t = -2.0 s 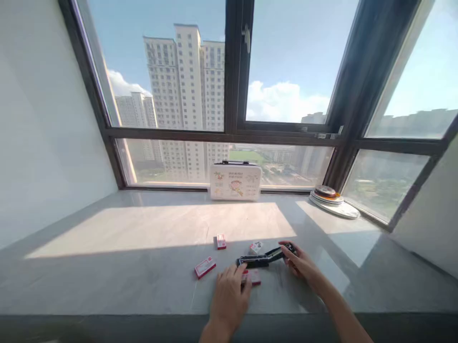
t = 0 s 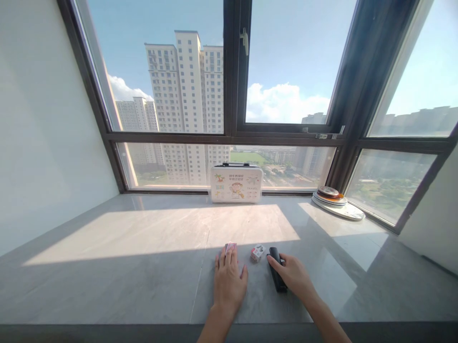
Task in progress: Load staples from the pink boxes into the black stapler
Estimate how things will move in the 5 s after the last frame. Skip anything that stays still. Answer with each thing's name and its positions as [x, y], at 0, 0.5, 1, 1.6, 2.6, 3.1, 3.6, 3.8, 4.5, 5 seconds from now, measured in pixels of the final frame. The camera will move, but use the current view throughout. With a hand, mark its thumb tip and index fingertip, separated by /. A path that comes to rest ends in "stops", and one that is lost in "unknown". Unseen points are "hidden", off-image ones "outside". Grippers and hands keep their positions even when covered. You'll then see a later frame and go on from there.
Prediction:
black stapler: [277, 270] [265, 264] [202, 267] [194, 268] stops
pink staple box: [230, 249] [244, 248] [187, 254] [180, 254] stops
small white printed box: [258, 253] [255, 251] [196, 254] [188, 255] stops
left hand: [241, 267]/[238, 247] [255, 263]/[256, 246] [193, 265]/[199, 251] [182, 266]/[190, 252] [217, 286]/[224, 266] [227, 276]/[220, 258] stops
right hand: [270, 256]/[275, 268] [261, 252]/[259, 260] [199, 258]/[196, 257] [192, 259]/[188, 264] [257, 258]/[253, 252] [255, 260]/[249, 258] [255, 261]/[249, 259] [255, 260]/[249, 259] [252, 262]/[246, 259] [240, 274]/[236, 256]

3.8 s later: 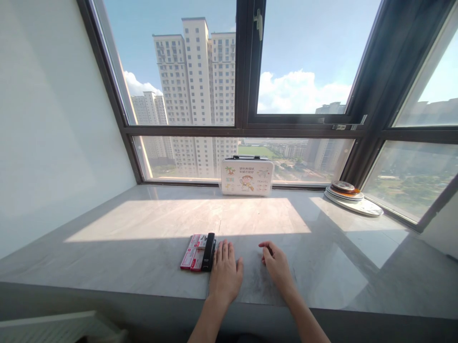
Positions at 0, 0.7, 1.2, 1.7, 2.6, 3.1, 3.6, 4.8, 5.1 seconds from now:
black stapler: [208, 252] [208, 252] [208, 252] [208, 252] [251, 241] [258, 246] stops
pink staple box: [198, 260] [198, 260] [198, 260] [198, 260] [198, 260] [218, 266] [241, 273] [244, 266] [244, 266]
right hand: [266, 248]/[260, 246] [264, 249]/[257, 246] [251, 259]/[247, 243] [221, 245]/[225, 235] [247, 237]/[248, 235] [304, 255]/[299, 251] [250, 263]/[251, 271] [253, 262]/[250, 263] [253, 263]/[250, 264]

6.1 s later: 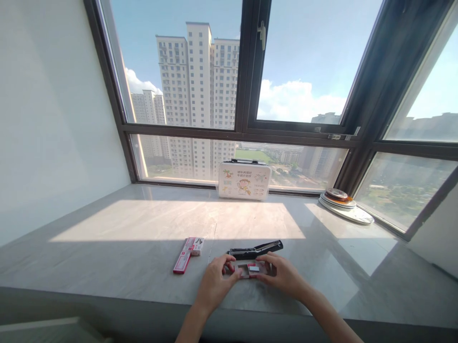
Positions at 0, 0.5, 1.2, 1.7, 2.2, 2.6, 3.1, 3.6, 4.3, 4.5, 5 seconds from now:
black stapler: [255, 252] [254, 252] [252, 255] [255, 255] [258, 257] [239, 256] [271, 262] [266, 268] [251, 265] stops
pink staple box: [252, 271] [252, 276] [249, 275] [249, 275] [249, 275] [249, 275] [240, 275] [229, 275] [241, 272] stops
pink staple box: [181, 262] [181, 262] [181, 262] [181, 262] [181, 262] [181, 262] [181, 262] [181, 262] [181, 262] [181, 262] [204, 279]
left hand: [239, 271]/[237, 262] [235, 263]/[233, 259] [237, 264]/[236, 259] [237, 264]/[235, 260] [238, 265]/[236, 260] [239, 265]/[235, 263] [251, 293]/[271, 278] [234, 296]/[232, 265] [252, 294]/[246, 259] [213, 259]/[220, 251] [204, 290]/[208, 282]
right hand: [260, 274]/[259, 264] [250, 277]/[252, 267] [241, 256]/[238, 256] [244, 257]/[244, 259] [274, 242]/[270, 242] [239, 260]/[244, 253] [264, 251]/[267, 255] [270, 262]/[263, 264] [257, 258]/[250, 262] [265, 256]/[256, 258] [257, 262]/[255, 259]

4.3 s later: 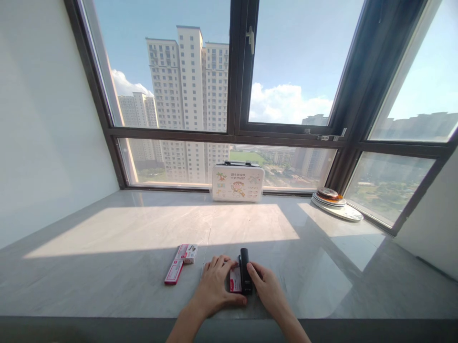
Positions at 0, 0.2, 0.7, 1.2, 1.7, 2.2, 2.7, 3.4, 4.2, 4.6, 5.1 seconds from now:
black stapler: [245, 272] [245, 272] [245, 272] [246, 272] [247, 270] [248, 272] [246, 269] [247, 269] [250, 267] [297, 263] [319, 262]
pink staple box: [174, 272] [174, 272] [197, 290] [203, 290] [238, 277] [239, 277] [239, 277] [239, 277] hidden hidden hidden
pink staple box: [182, 252] [182, 252] [182, 252] [182, 252] [182, 252] [180, 258] [228, 273] [237, 275] [239, 274] [288, 268] [310, 267]
small white printed box: [190, 253] [190, 253] [190, 253] [190, 253] [190, 253] [190, 253] [190, 253] [193, 255] [238, 255] [280, 251] [301, 251]
left hand: [247, 303]/[241, 265] [206, 267]/[213, 259] [197, 302]/[201, 292] [210, 307]/[212, 277] [250, 303]/[245, 265] [179, 264]/[181, 250] [231, 287]/[227, 263] [196, 247]/[187, 260] [237, 253]/[233, 271] [283, 252]/[277, 273] [299, 250]/[294, 267]
right hand: [251, 264]/[244, 269] [259, 262]/[251, 263] [251, 269]/[250, 264] [251, 269]/[249, 269] [251, 269]/[247, 271] [252, 268]/[249, 272] [251, 269]/[248, 273] [246, 291]/[255, 259] [245, 294]/[244, 272] [294, 287]/[290, 273] [320, 286]/[312, 264]

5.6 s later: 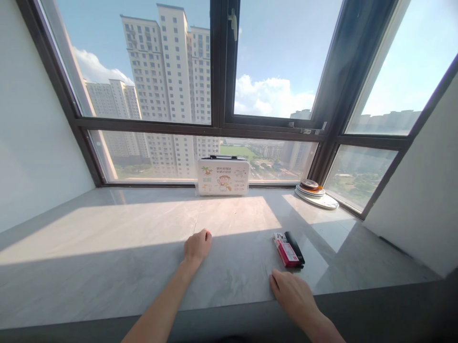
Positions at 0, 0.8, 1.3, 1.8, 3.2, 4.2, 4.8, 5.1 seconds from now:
black stapler: [295, 250] [295, 250] [295, 250] [295, 250] [295, 250] [295, 250] [293, 249] [262, 255]
pink staple box: [289, 253] [289, 253] [289, 253] [289, 253] [289, 253] [289, 253] [287, 253] [254, 258]
small white printed box: [280, 239] [280, 239] [280, 239] [280, 239] [280, 239] [280, 239] [278, 241] [250, 243]
left hand: [208, 232]/[208, 238] [212, 246]/[212, 233] [212, 247]/[211, 233] [213, 248]/[211, 234] [213, 254]/[209, 238] [213, 266]/[209, 247] [215, 273]/[212, 252] [214, 270]/[211, 255]
right hand: [273, 275]/[276, 286] [232, 251]/[236, 237] [229, 253]/[235, 238] [230, 254]/[237, 238] unknown

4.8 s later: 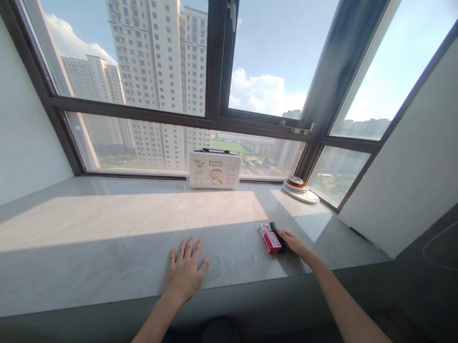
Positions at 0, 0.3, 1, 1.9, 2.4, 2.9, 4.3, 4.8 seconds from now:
black stapler: [278, 237] [250, 242] [237, 251] [235, 254] [221, 245] [223, 245] stops
pink staple box: hidden hidden [196, 259] [207, 263] [213, 265] [201, 269] [203, 263] [201, 265]
pink staple box: [272, 240] [242, 245] [186, 244] [179, 242] stops
small white printed box: [265, 230] [240, 231] [206, 233] stops
left hand: [206, 259]/[203, 241] [205, 256]/[202, 243] [191, 243]/[187, 236] [202, 245]/[203, 237] [219, 271]/[217, 253] [206, 271]/[208, 252] [202, 270]/[203, 260] [203, 272]/[200, 261]
right hand: [279, 228]/[277, 233] [251, 234]/[247, 243] [241, 243]/[235, 245] [234, 248]/[235, 248] [224, 249]/[219, 240] [241, 227]/[237, 226] [204, 244]/[204, 247] [209, 259]/[208, 263]

